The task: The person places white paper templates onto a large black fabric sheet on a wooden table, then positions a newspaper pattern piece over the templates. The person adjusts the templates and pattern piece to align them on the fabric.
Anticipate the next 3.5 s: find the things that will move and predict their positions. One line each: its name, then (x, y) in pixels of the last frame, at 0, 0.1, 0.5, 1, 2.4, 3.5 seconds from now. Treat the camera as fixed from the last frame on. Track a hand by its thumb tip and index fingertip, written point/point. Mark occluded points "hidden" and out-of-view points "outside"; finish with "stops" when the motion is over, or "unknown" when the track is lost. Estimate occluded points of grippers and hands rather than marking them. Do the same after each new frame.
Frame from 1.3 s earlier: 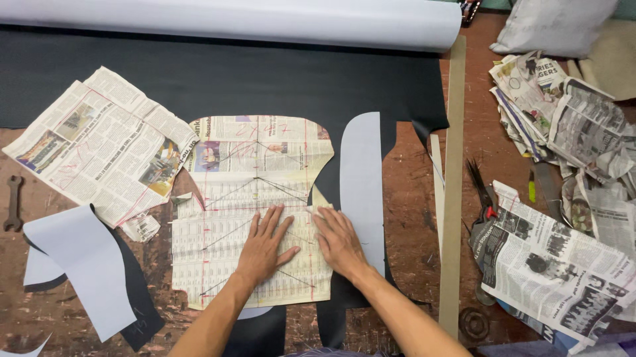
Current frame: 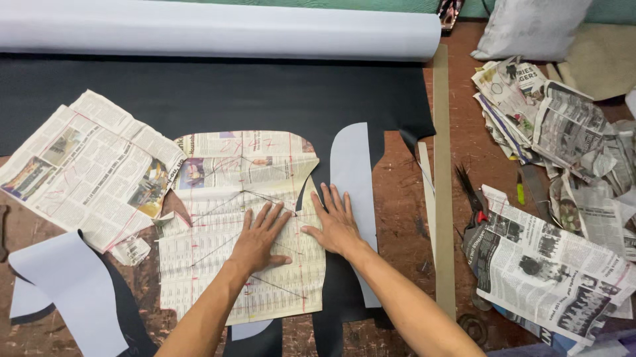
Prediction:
newspaper pattern piece with drawn lines: (242, 226) (243, 226) (244, 224) (243, 219) (243, 213) (243, 224)
left hand: (291, 267)/(289, 211) (290, 267)/(289, 210) (286, 275)/(288, 208) (288, 274)/(290, 203) (298, 294)/(290, 264) (242, 286)/(220, 258)
right hand: (299, 229)/(311, 189) (298, 229)/(311, 186) (296, 228)/(308, 175) (307, 280)/(312, 241) (310, 280)/(312, 244) (400, 274)/(401, 257)

